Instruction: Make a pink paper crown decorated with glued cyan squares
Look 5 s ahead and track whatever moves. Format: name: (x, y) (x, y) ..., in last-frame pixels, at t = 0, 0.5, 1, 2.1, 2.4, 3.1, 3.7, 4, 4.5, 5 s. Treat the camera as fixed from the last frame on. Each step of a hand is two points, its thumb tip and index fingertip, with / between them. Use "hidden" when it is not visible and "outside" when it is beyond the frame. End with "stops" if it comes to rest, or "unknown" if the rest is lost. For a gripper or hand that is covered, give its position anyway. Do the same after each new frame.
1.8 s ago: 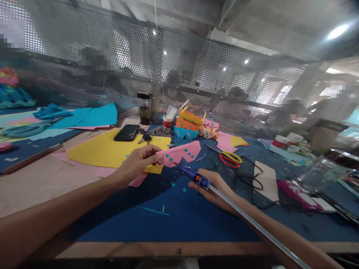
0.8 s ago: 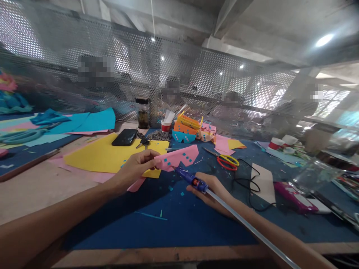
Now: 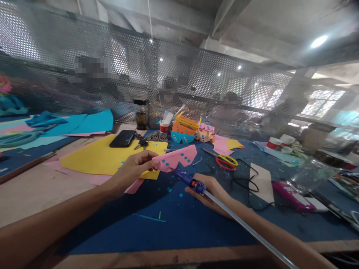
blue hot glue gun: (190, 182) (191, 181) (191, 181) (190, 181) (192, 181) (190, 180) (191, 181) (191, 180) (192, 181) (202, 174)
right hand: (187, 191)/(197, 190) (187, 190)/(197, 190) (187, 190)/(197, 190) (188, 189)/(198, 190) (188, 189)/(198, 191) (188, 189)/(197, 191) (188, 188)/(198, 191) (188, 189)/(198, 191) (189, 188)/(199, 191) (193, 185)/(196, 185)

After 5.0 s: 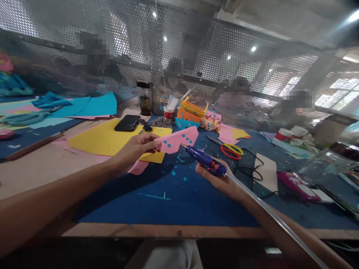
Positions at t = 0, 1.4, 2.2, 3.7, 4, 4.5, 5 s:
blue hot glue gun: (206, 161) (208, 172) (207, 175) (196, 166) (195, 167) (195, 167) (200, 165)
right hand: (197, 170)/(199, 171) (212, 186)/(217, 186) (210, 187)/(219, 188) (192, 177)/(202, 177) (191, 177)/(202, 177) (190, 178)/(203, 178) (194, 176)/(201, 178)

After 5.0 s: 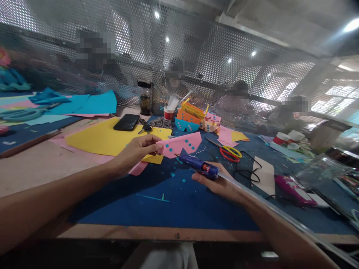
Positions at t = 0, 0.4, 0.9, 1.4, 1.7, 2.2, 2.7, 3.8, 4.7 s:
pink paper crown with cyan squares: (179, 144) (178, 141) (178, 142) (178, 142) (178, 142) (176, 138) (173, 134) (176, 139) (177, 141)
blue hot glue gun: (200, 167) (208, 165) (207, 175) (207, 174) (207, 173) (199, 167) (190, 165) (194, 161) (191, 162)
left hand: (164, 146)/(163, 147) (163, 145)/(162, 145) (163, 145)/(162, 146) (163, 145)/(162, 146) (163, 145)/(162, 146) (161, 141)/(160, 142) (158, 137)/(157, 140) (160, 141)/(160, 143) (162, 144)/(161, 144)
right hand: (194, 177)/(200, 179) (206, 180)/(206, 178) (211, 190)/(217, 189) (210, 189)/(218, 188) (210, 189)/(216, 188) (197, 183)/(200, 181) (190, 179)/(197, 178) (189, 173)/(199, 173) (188, 171)/(200, 173)

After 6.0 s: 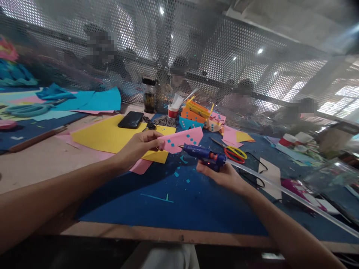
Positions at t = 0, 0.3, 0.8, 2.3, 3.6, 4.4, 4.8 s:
blue hot glue gun: (205, 155) (214, 151) (214, 171) (212, 170) (208, 168) (217, 157) (207, 168)
right hand: (197, 167)/(199, 168) (208, 166)/(207, 169) (215, 187)/(217, 185) (212, 187)/(213, 185) (206, 183)/(207, 182) (210, 172)/(209, 174) (200, 177)/(206, 177)

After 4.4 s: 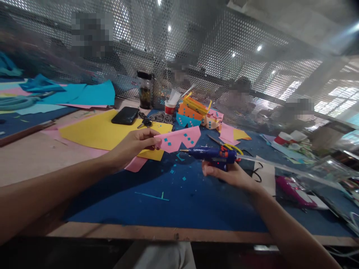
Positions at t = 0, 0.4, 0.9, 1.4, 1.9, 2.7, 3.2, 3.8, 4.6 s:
blue hot glue gun: (213, 155) (203, 165) (200, 167) (198, 167) (197, 168) (197, 168) (197, 168) (194, 173) (196, 174)
right hand: (206, 170)/(206, 171) (196, 175)/(202, 174) (191, 177)/(199, 174) (192, 177)/(198, 173) (194, 174)/(198, 173) (195, 173)/(200, 173) (196, 173)/(200, 173) (199, 175)/(195, 172) (201, 174)/(198, 169)

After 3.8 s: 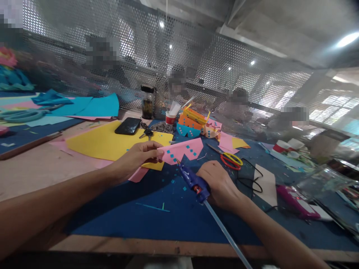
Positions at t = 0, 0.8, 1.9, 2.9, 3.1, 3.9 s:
pink paper crown with cyan squares: (181, 150) (177, 144) (175, 140) (198, 143) (198, 145) (198, 149)
blue hot glue gun: (195, 183) (198, 184) (205, 172) hidden hidden hidden
left hand: (166, 153)/(164, 154) (162, 147)/(160, 148) (160, 143)/(158, 145) (180, 146)/(178, 146) (178, 148)/(177, 148) (178, 151)/(178, 150)
right hand: (200, 185)/(196, 181) (202, 183)/(199, 179) (214, 180)/(209, 171) (194, 157)/(190, 151) (192, 161)/(189, 156) (190, 163)/(189, 163)

